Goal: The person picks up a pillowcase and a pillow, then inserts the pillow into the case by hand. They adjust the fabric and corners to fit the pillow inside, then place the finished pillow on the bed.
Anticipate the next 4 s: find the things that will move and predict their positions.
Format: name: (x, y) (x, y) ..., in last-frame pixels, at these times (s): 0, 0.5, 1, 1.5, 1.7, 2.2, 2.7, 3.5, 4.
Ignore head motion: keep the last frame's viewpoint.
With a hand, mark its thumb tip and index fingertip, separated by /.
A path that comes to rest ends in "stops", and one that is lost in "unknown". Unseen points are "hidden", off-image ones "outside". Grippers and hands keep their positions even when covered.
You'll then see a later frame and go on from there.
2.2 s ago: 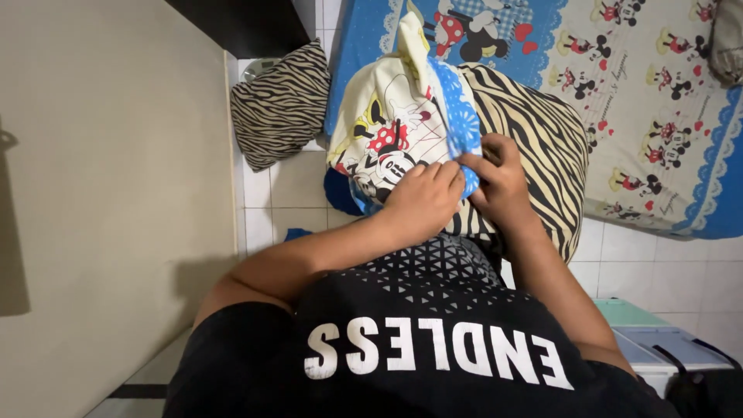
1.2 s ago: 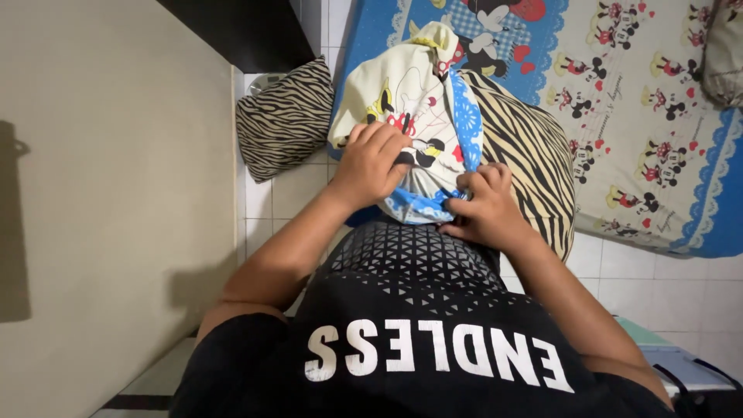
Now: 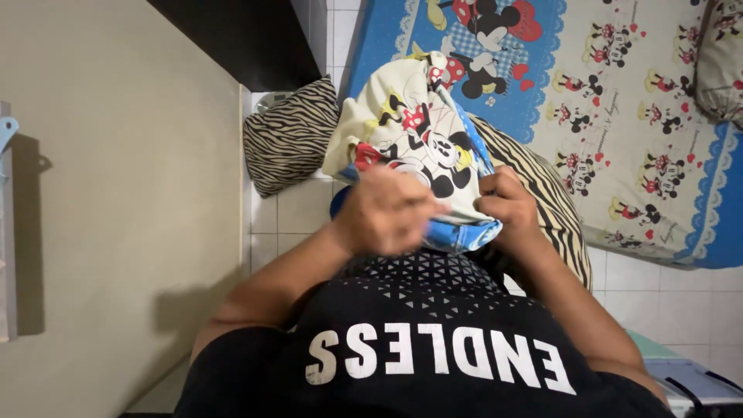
Mickey Mouse pillowcase with blue trim: (412, 145) (407, 155) (392, 154) (383, 151) (392, 144) (409, 138) (430, 119) (422, 157) (411, 170)
zebra-striped pillow: (520, 197) (527, 191) (531, 197) (517, 191) (515, 187) (533, 188) (534, 204) (540, 205) (534, 193)
left hand: (434, 232)/(447, 206) (424, 196)/(424, 193) (451, 185)/(444, 187) (450, 181)/(451, 185) (490, 212)/(484, 218) (423, 211)/(412, 195) (434, 206)/(431, 185) (443, 206)/(456, 191) (430, 181)/(419, 166)
right hand: (464, 208)/(479, 213) (451, 211)/(478, 210) (480, 203)/(465, 190) (472, 210)/(491, 178) (464, 194)/(470, 171) (487, 196)/(501, 196) (497, 175)/(512, 184) (483, 204)/(501, 198) (484, 234)/(477, 219)

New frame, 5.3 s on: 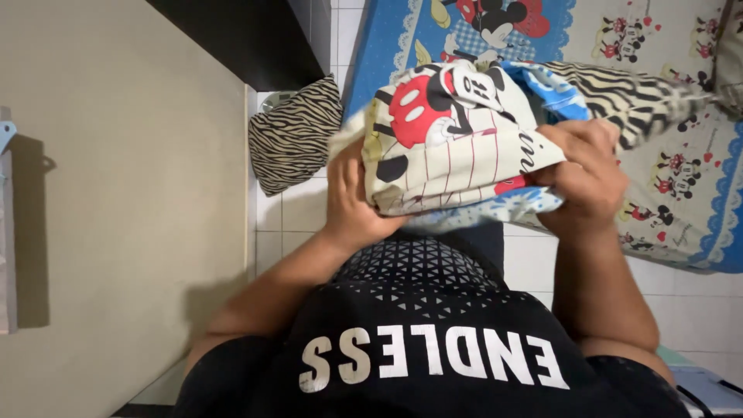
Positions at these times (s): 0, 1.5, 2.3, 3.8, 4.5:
Mickey Mouse pillowcase with blue trim: (453, 139) (423, 167) (429, 197) (459, 187) (461, 189)
zebra-striped pillow: (586, 116) (503, 127) (555, 220) (594, 184) (602, 184)
left hand: (422, 209)/(372, 140) (395, 264)/(410, 212) (364, 160)/(374, 155) (385, 207)/(408, 181) (407, 222)/(419, 196)
right hand: (518, 174)/(536, 175) (502, 175)/(515, 186) (517, 235)/(516, 217) (473, 196)/(475, 203) (471, 201)/(471, 196)

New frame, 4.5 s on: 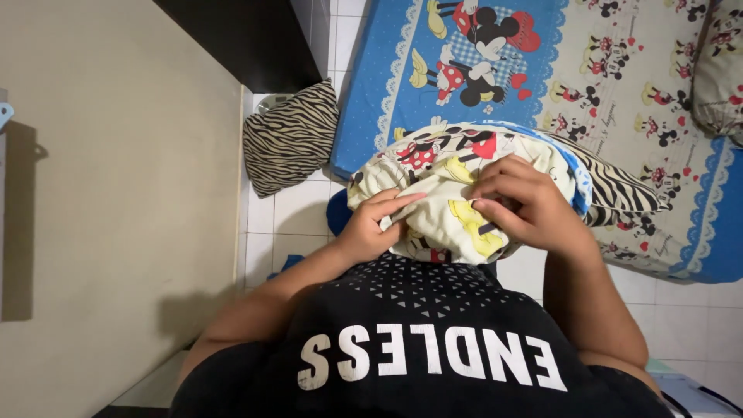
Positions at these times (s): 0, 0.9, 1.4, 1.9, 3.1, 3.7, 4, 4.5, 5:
Mickey Mouse pillowcase with blue trim: (462, 189) (464, 180) (480, 178) (505, 200) (537, 203) (566, 207) (576, 203) (587, 202) (600, 198)
zebra-striped pillow: (598, 186) (597, 185) (618, 196) hidden hidden (395, 152) (412, 142) (411, 145) hidden
left hand: (407, 222)/(420, 196) (432, 208)/(426, 198) (410, 221)/(399, 160) (409, 198)/(407, 183) (389, 189)/(415, 167) (393, 204)/(404, 198) (398, 187)/(395, 193) (407, 182)/(421, 189) (440, 238)/(479, 176)
right hand: (474, 200)/(473, 196) (438, 251)/(443, 193) (534, 205)/(524, 193) (610, 263)/(610, 239) (566, 261)/(572, 200) (601, 249)/(586, 250) (584, 307)/(591, 257) (622, 273)/(604, 267) (528, 242)/(523, 224)

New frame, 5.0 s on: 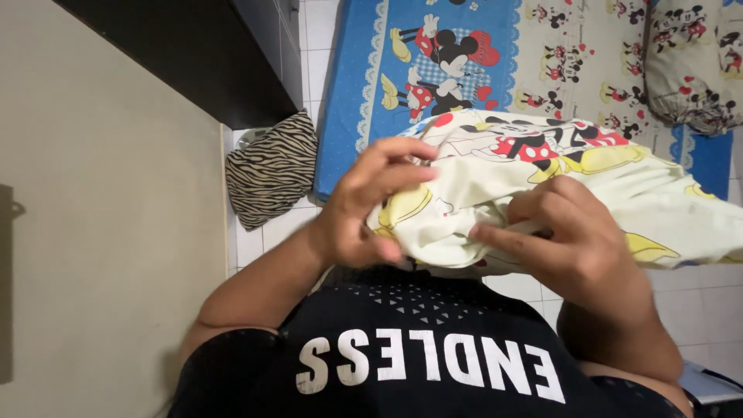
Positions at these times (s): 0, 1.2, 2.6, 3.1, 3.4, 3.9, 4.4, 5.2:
Mickey Mouse pillowcase with blue trim: (540, 192) (549, 183) (544, 148) (531, 69) (468, 59) (397, 51) (336, 172) (353, 159)
zebra-striped pillow: hidden (375, 153) (387, 142) (404, 175) (453, 173) (443, 152) (460, 222) (468, 219)
left hand: (400, 244)/(431, 184) (404, 196)/(406, 173) (397, 197)/(400, 181) (431, 189)/(429, 173) (431, 163)/(413, 156) (437, 152)/(411, 140) (413, 203)/(408, 191) (404, 226)/(400, 208)
right hand: (488, 240)/(479, 224) (493, 193)/(481, 183) (493, 147)/(487, 150) (440, 206)/(462, 179) (408, 220)/(440, 186) (465, 164)/(451, 159) (440, 199)/(433, 199) (428, 205)/(441, 202)

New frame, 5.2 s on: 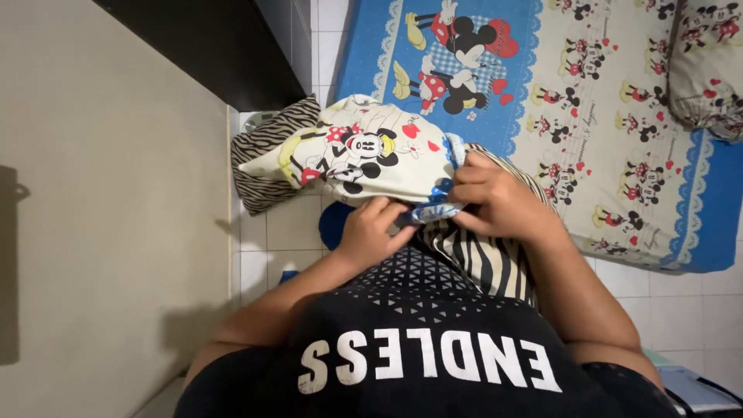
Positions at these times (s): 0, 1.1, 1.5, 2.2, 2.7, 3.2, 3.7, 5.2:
Mickey Mouse pillowcase with blue trim: (366, 157) (361, 172) (361, 174) (355, 174) (351, 172) (361, 174) (363, 202) (482, 182)
zebra-striped pillow: (482, 226) (501, 207) (511, 198) (470, 152) (473, 149) (494, 176) (487, 214) (626, 180)
left hand: (414, 227)/(411, 209) (427, 220)/(429, 216) (436, 218)/(437, 216) (421, 231)/(418, 234) (415, 227)/(416, 217) (416, 218)/(419, 209) (428, 229)/(455, 200) (524, 170)/(511, 170)
right hand: (443, 212)/(456, 208) (486, 190)/(470, 186) (463, 214)/(452, 203) (432, 228)/(431, 224) (428, 221)/(426, 221) (439, 222)/(432, 196) (445, 208)/(450, 204) (582, 233)/(568, 202)

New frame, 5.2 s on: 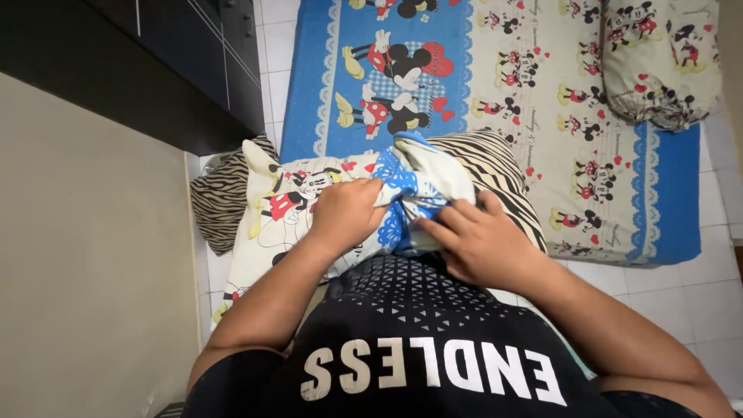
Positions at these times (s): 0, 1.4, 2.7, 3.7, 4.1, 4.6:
Mickey Mouse pillowcase with blue trim: (342, 215) (339, 178) (319, 212) (342, 224) (371, 225) (366, 229)
zebra-striped pillow: (476, 197) (451, 203) (427, 159) (382, 149) (361, 156) (377, 157)
left hand: (383, 198)/(374, 199) (410, 222)/(391, 232) (375, 229)/(382, 221) (386, 249)/(365, 250) (390, 231)/(393, 216) (392, 234)/(384, 240)
right hand: (448, 253)/(424, 225) (426, 168)/(407, 162) (385, 247)/(382, 228) (437, 214)/(431, 214) (430, 209)/(429, 205) (432, 223)/(437, 219)

